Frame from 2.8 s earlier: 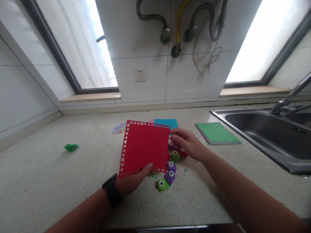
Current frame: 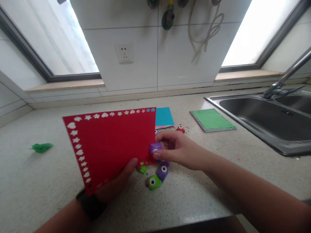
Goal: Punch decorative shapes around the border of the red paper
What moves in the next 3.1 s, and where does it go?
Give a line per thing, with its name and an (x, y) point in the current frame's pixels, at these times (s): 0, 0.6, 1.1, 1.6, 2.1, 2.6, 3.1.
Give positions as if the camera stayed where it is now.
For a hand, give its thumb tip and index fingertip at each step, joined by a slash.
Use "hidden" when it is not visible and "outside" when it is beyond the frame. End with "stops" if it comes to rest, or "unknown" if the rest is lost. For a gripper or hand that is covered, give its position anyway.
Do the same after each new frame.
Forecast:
red paper with punched border: (116, 146) (123, 133) (122, 132) (123, 132) (124, 130) (121, 185) (129, 186)
purple craft punch: (156, 150) (149, 155) (149, 156) (149, 156) (150, 156) (156, 159) (164, 163)
left hand: (134, 160)/(132, 154) (134, 155)/(134, 150) (134, 156)/(133, 157) (136, 157)/(134, 152) (136, 156)/(141, 153) unknown
right hand: (153, 157)/(153, 149) (145, 157)/(149, 159) (144, 157)/(147, 160) (145, 160)/(147, 160) (146, 161)/(143, 154) (157, 157)/(150, 140) (168, 171)/(158, 172)

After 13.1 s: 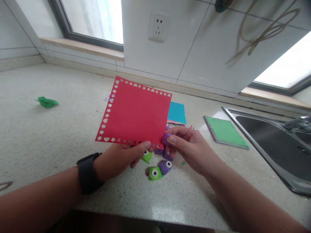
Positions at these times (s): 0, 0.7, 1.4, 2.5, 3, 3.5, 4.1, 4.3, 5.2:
red paper with punched border: (137, 113) (150, 137) (165, 145) (170, 128) (169, 126) (164, 124) (159, 113) stops
purple craft punch: (167, 139) (193, 137) hidden hidden hidden hidden hidden hidden hidden
left hand: (150, 143)/(137, 160) (140, 153)/(138, 154) (156, 178)/(172, 168) (147, 146)/(140, 147) (147, 140)/(138, 150) (153, 143)/(147, 155) (148, 133)/(155, 137) (147, 132)/(152, 139) (147, 132)/(155, 138)
right hand: (167, 137)/(163, 138) (189, 129)/(188, 137) (193, 122)/(183, 134) (183, 126)/(179, 123) (184, 124)/(179, 121) (187, 120)/(181, 117) (158, 160)/(148, 149) stops

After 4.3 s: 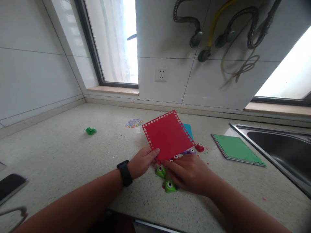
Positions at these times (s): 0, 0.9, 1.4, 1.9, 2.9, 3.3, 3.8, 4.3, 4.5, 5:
red paper with punched border: (167, 135) (167, 135) (167, 134) (168, 134) (164, 134) (161, 132) (159, 130) (156, 129) stops
red craft punch: hidden hidden hidden hidden (176, 160) (176, 160) (176, 159) (184, 144) (180, 146) (180, 146)
left hand: (160, 150)/(165, 156) (161, 150)/(167, 155) (161, 150)/(165, 156) (161, 150)/(168, 153) (160, 148)/(157, 157) (159, 147)/(151, 155) (160, 145)/(154, 155) (159, 148)/(157, 158) stops
right hand: (170, 170)/(162, 162) (170, 171)/(162, 162) (170, 171)/(162, 163) (173, 170)/(164, 158) (201, 141)/(198, 139) (200, 142)/(199, 140) (176, 160)/(177, 157) (184, 143)/(184, 143) (181, 146)/(183, 144) (180, 149)/(181, 143)

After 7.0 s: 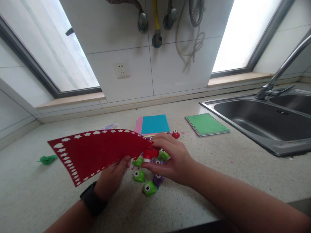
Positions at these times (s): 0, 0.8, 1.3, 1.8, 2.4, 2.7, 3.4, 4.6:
red paper with punched border: (100, 153) (111, 145) (125, 135) (126, 136) (125, 135) (125, 135) (123, 135) (122, 136)
red craft punch: (150, 154) (148, 151) (141, 154) (137, 156) (134, 159) (134, 160) (133, 160) (144, 147)
left hand: (128, 156)/(125, 170) (129, 157)/(126, 171) (133, 159)/(126, 175) (135, 157)/(132, 170) (135, 157)/(129, 172) (135, 158)/(129, 173) (135, 157)/(130, 172) (132, 157)/(126, 171)
right hand: (143, 168)/(147, 148) (142, 161)/(144, 150) (139, 153)/(140, 156) (136, 155)/(139, 160) (133, 156)/(139, 162) (133, 157)/(139, 163) (132, 159)/(137, 163) (144, 144)/(145, 148)

